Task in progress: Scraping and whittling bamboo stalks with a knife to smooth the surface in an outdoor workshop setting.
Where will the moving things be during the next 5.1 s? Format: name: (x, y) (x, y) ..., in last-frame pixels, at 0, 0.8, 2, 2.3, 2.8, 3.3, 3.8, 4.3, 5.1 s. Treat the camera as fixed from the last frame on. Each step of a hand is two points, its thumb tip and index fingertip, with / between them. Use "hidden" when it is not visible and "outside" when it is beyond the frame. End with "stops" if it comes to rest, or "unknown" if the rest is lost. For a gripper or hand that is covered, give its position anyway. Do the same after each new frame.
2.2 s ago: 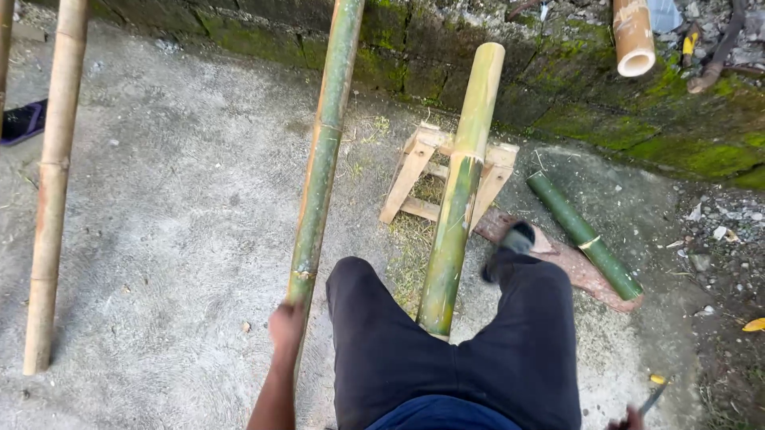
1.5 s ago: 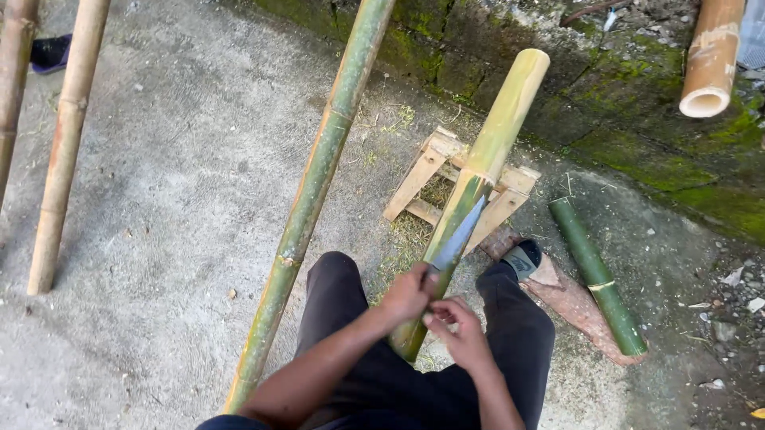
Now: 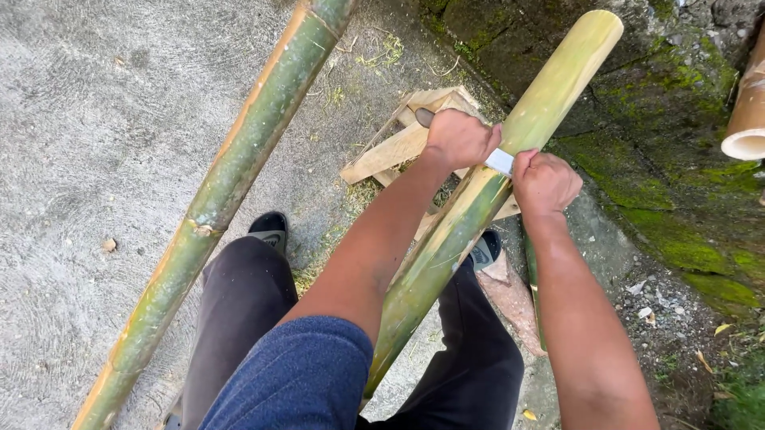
knife with a dark handle: (488, 155) (487, 161) (486, 169) (456, 189) (424, 247) (460, 178) (474, 148) (462, 164) (439, 206)
left hand: (498, 129)/(469, 153) (495, 136)/(467, 161) (492, 143)/(465, 170) (459, 166)/(438, 184) (427, 225)/(400, 245) (467, 160)/(438, 175) (490, 124)/(464, 145) (475, 144)/(449, 167) (449, 188)/(426, 205)
right hand: (534, 149)/(530, 171) (531, 157)/(530, 178) (528, 160)/(528, 184) (497, 175)/(499, 196) (457, 239)/(462, 258) (494, 155)/(499, 178) (517, 132)/(512, 155) (499, 148)/(499, 169) (474, 189)/(475, 210)

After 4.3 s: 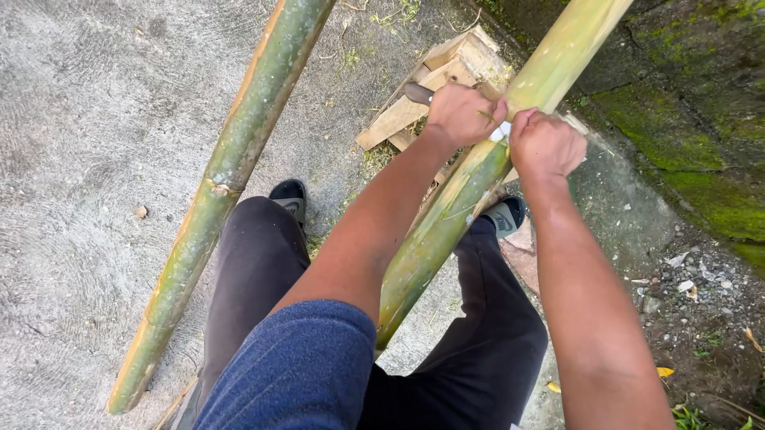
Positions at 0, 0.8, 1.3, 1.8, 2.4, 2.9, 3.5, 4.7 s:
knife with a dark handle: (489, 125) (463, 172) (413, 262) (467, 149) (474, 134) (441, 190) (421, 216) (452, 162)
left hand: (504, 101)/(474, 128) (475, 152)/(449, 171) (423, 246)/(397, 261) (478, 124)/(451, 152) (483, 108)/(456, 142) (448, 167)/(428, 189) (428, 200)/(408, 217) (464, 138)/(439, 161)
right hand: (532, 106)/(531, 130) (502, 152)/(503, 176) (445, 247)/(450, 268) (504, 123)/(508, 148) (514, 106)/(516, 131) (475, 166)/(479, 190) (452, 199)/(459, 217) (491, 143)/(490, 164)

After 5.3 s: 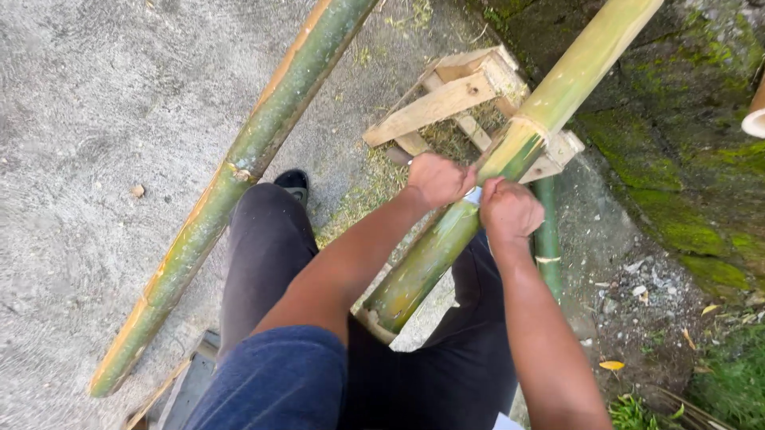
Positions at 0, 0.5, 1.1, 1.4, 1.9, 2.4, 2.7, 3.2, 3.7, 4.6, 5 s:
knife with a dark handle: (463, 190) (431, 240) (509, 113) (499, 130) (467, 184) (411, 282) (445, 221) (503, 114) (498, 127) (459, 183) (387, 288)
left hand: (474, 168)/(450, 187) (441, 220)/(414, 237) (532, 90)/(500, 107) (520, 109)/(487, 123) (486, 164)/(456, 176) (421, 263)/(395, 272) (458, 200)/(429, 211) (526, 90)/(497, 104) (519, 103)/(491, 119) (475, 161)/(442, 178) (399, 264)/(374, 274)
right hand: (500, 174)/(498, 197) (464, 224)/(465, 241) (556, 108)/(544, 127) (544, 123)/(534, 142) (508, 172)/(500, 192) (445, 268)/(441, 287) (479, 211)/(476, 230) (554, 110)/(541, 126) (545, 119)/(534, 139) (496, 170)/(491, 192) (420, 275)/(418, 294)

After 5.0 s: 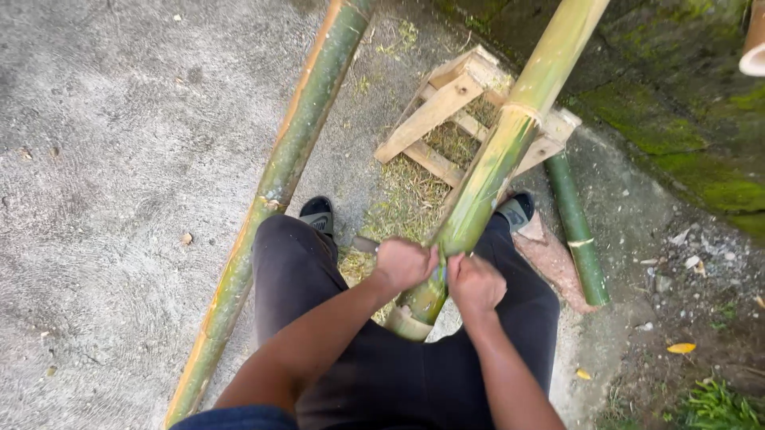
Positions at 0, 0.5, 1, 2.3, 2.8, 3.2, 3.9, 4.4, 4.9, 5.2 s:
knife with a dark handle: (432, 270) (487, 125) (490, 110) (491, 104) (474, 144) (442, 225) (471, 131) (471, 129) (452, 176) (418, 251)
left hand: (438, 245)/(416, 260) (496, 95)/(472, 118) (502, 80)/(479, 101) (503, 82)/(478, 104) (486, 117)/(462, 137) (447, 201)/(423, 222) (478, 109)/(460, 128) (478, 106)/(456, 130) (458, 156)/(436, 177) (425, 231)/(404, 249)
right hand: (461, 251)/(463, 270) (521, 99)/(521, 123) (531, 91)/(527, 111) (530, 92)/(527, 111) (509, 121)/(509, 143) (471, 205)/(475, 225) (501, 110)/(503, 131) (504, 110)/(505, 130) (481, 158)/(484, 179) (448, 237)/(450, 250)

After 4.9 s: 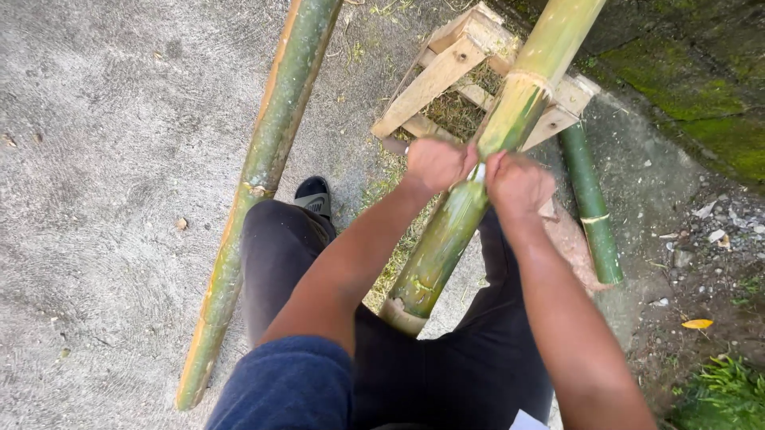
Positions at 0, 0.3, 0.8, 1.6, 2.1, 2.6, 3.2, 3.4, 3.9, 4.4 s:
knife with a dark handle: (467, 168) (429, 251) (399, 146) (414, 165) (593, 219) (526, 221) (491, 236) (500, 233) (504, 230) (517, 201)
thick, partly scraped green bamboo section: (503, 134) (503, 134) (503, 134) (503, 134) (509, 149) (512, 127) stops
left hand: (474, 147)/(450, 170) (437, 229)/(414, 247) (388, 146)/(402, 169) (428, 179)/(420, 188) (500, 219)/(468, 166) (436, 140)/(428, 164) (456, 167)/(435, 142) (487, 177)/(481, 152) (492, 170)/(487, 147) (502, 137)/(497, 120)
right hand: (500, 149)/(503, 172) (462, 237)/(464, 251) (583, 218)/(591, 213) (405, 236)/(410, 216) (598, 235)/(557, 242) (526, 254)/(526, 260) (482, 243)/(515, 257) (479, 242)/(517, 257) (481, 236)/(516, 253) (493, 208)/(530, 226)

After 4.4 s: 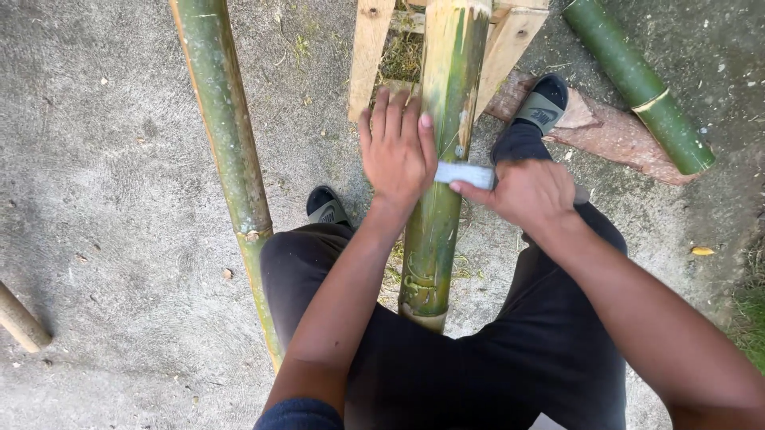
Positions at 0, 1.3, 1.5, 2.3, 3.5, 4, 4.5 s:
knife with a dark handle: (476, 177) (479, 163) (473, 191) (477, 135) (477, 136) (478, 133) (479, 154)
left hand: (424, 118)/(415, 96) (430, 108)/(419, 77) (425, 138)/(414, 104) (426, 75)/(415, 38) (422, 83)/(407, 50) (425, 71)/(412, 39) (428, 98)/(414, 66)
right hand: (454, 194)/(510, 192) (455, 180)/(511, 182) (452, 207)/(505, 208) (452, 152)/(507, 156) (452, 160)/(515, 164) (452, 153)/(512, 159) (455, 170)/(513, 174)

